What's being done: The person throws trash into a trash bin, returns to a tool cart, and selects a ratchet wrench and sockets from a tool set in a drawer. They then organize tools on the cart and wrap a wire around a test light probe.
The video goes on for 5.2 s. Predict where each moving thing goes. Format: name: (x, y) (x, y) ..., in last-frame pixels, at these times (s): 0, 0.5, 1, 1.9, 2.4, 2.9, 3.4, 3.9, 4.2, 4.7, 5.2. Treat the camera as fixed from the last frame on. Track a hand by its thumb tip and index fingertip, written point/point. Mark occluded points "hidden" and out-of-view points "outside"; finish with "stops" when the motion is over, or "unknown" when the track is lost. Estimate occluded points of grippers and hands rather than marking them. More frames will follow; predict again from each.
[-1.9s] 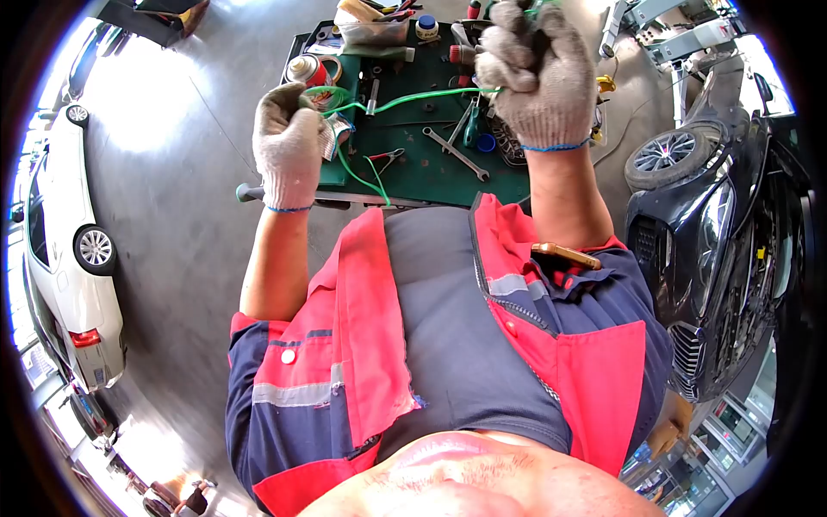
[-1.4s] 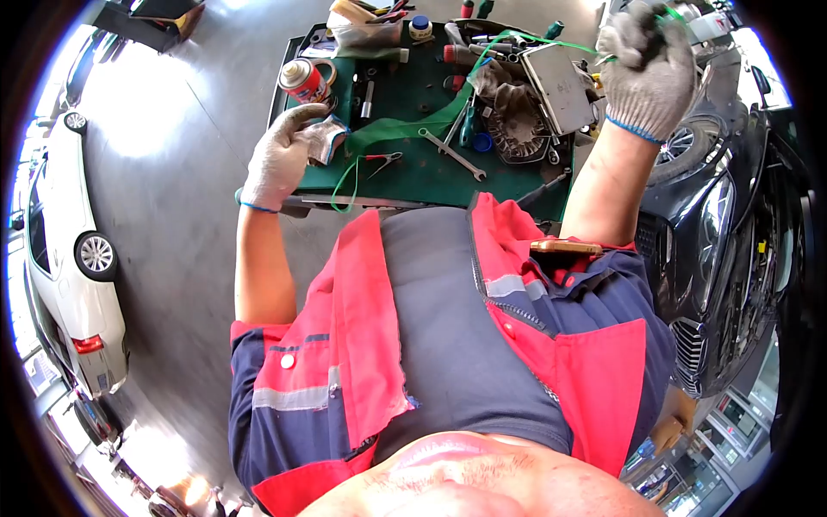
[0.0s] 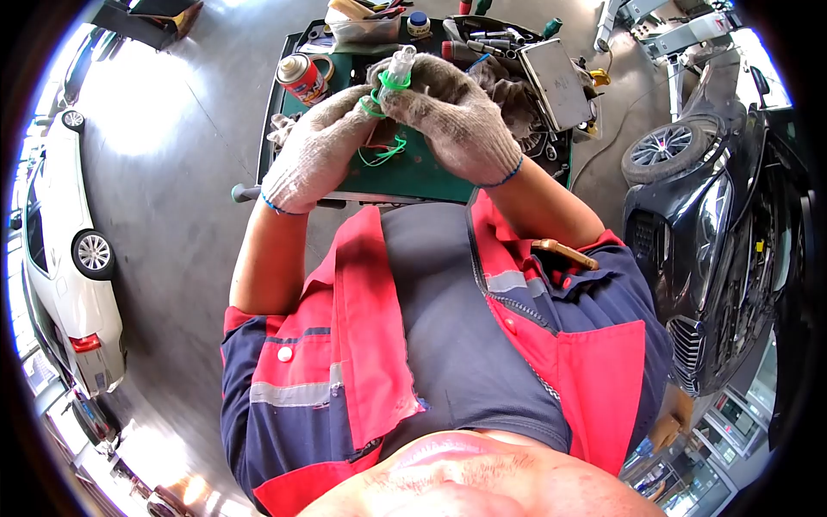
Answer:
test light probe with green wire: (394, 80) (350, 71) (336, 75) (361, 104) (355, 107) (402, 141) (400, 150) (375, 149) (384, 152) (370, 117) (371, 123)
left hand: (377, 100)/(394, 94) (336, 93)/(365, 84) (324, 104)/(361, 90) (344, 118)/(360, 115) (347, 118)/(359, 125) (391, 155)/(399, 153) (362, 147)/(368, 139) (350, 149)/(358, 133) (363, 161)/(370, 144) (348, 138)/(346, 127) (344, 140)/(342, 134)
right hand: (392, 95)/(378, 76) (353, 147)/(337, 127) (355, 142)/(344, 123) (396, 93)/(385, 90) (396, 91)/(386, 83) (399, 80)/(396, 67) (393, 123)/(384, 117) (395, 119)/(385, 115) (384, 116)/(375, 108) (397, 182)/(399, 179) (385, 158)/(376, 152)

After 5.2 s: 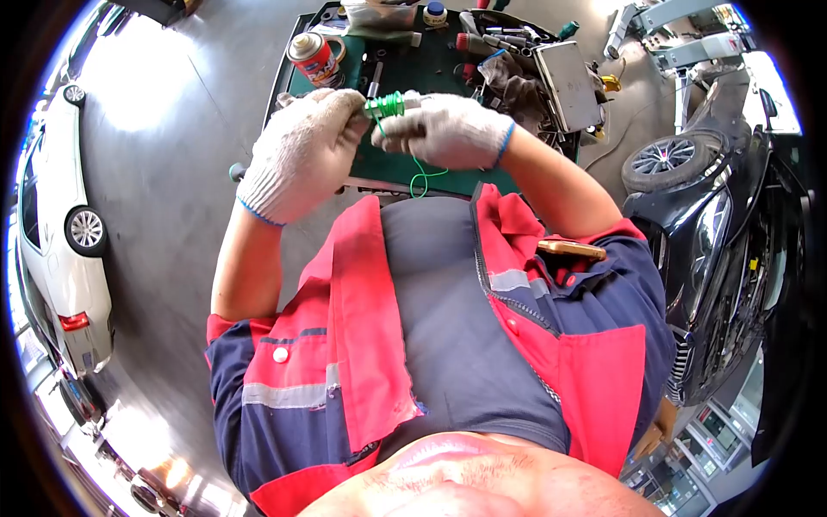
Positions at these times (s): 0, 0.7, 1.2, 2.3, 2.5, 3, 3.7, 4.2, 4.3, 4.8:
test light probe with green wire: (386, 106) (387, 118) (391, 118) (381, 117) (359, 93) (362, 113) (360, 76) (367, 81) (348, 64) (348, 96)
left hand: (358, 121)/(355, 115) (363, 131)/(367, 114) (380, 126)/(380, 113) (358, 127)/(363, 112) (330, 112)/(329, 106) (343, 119)/(342, 112) (337, 96)/(334, 88) (345, 92)/(346, 77) (333, 81)/(332, 68) (316, 109)/(321, 91)
right hand: (397, 144)/(387, 137) (387, 155)/(378, 148) (391, 156)/(384, 146) (407, 99)/(395, 100) (406, 165)/(397, 163) (396, 132)/(386, 125) (405, 162)/(398, 156) (384, 181)/(386, 163) (383, 183)/(384, 145) (406, 108)/(401, 100)

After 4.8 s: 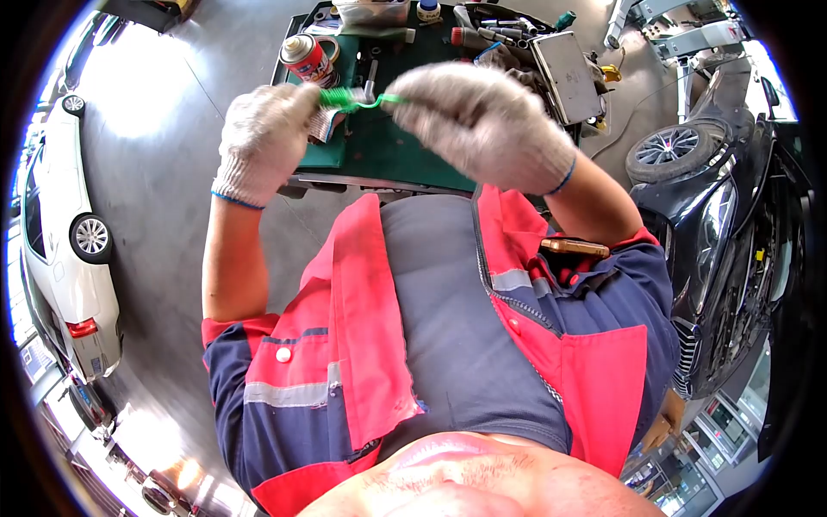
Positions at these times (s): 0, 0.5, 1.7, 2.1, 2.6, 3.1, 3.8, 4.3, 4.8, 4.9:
test light probe with green wire: (337, 98) (320, 60) (319, 82) (334, 93) (338, 117) (338, 111) (391, 36) outside outside outside
left hand: (308, 112)/(312, 94) (300, 81)/(300, 60) (318, 100)/(349, 100) (329, 111)/(354, 113) (326, 129)/(346, 109) (321, 115)/(340, 90) (340, 107)/(325, 77) (330, 124)/(309, 99) stops
right hand: (394, 110)/(388, 101) (403, 176)/(396, 169) (374, 131)/(366, 132) (427, 175)/(368, 162) (406, 161)/(379, 131) (387, 136)/(376, 106) (403, 40)/(394, 28) outside outside outside

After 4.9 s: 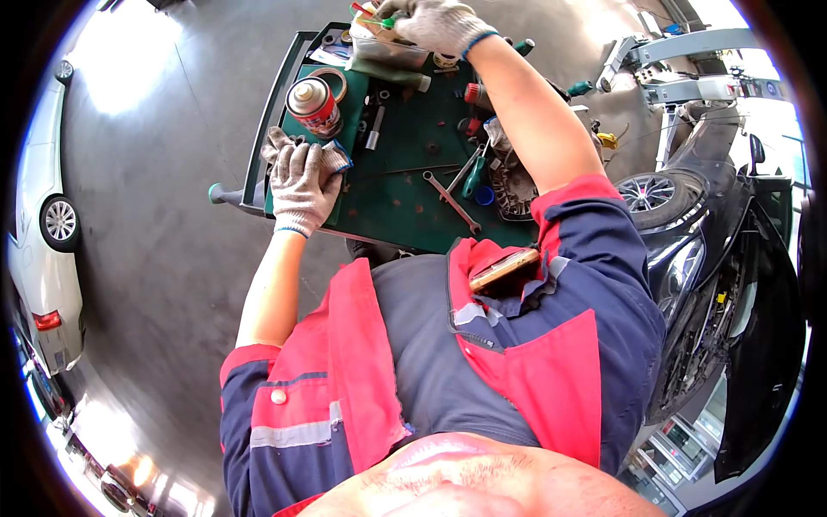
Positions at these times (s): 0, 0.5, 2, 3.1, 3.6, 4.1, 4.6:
test light probe with green wire: (386, 22) (347, 14) hidden (400, 33) stops
silver combination wrench: (452, 202) (452, 202) (452, 202) (374, 178) (409, 211) (420, 212) (420, 209)
silver combination wrench: (463, 172) (463, 172) (463, 172) hidden (435, 188) (420, 207) (426, 200)
green-handled screwdriver: (476, 172) (476, 172) (476, 172) (476, 172) (485, 166) (526, 165) (601, 69)
left hand: (333, 175)/(317, 146) (333, 178)/(317, 147) (336, 176)/(320, 147) (394, 198)/(400, 195) (418, 202)/(416, 193) (398, 211)/(413, 193) (403, 210)/(411, 196)
right hand: (384, 25)/(381, 24) (350, 11)/(337, 6) (414, 46)/(411, 33) (439, 203)/(445, 198) (459, 189)/(467, 177) (522, 195)/(519, 184) (609, 67)/(618, 57)

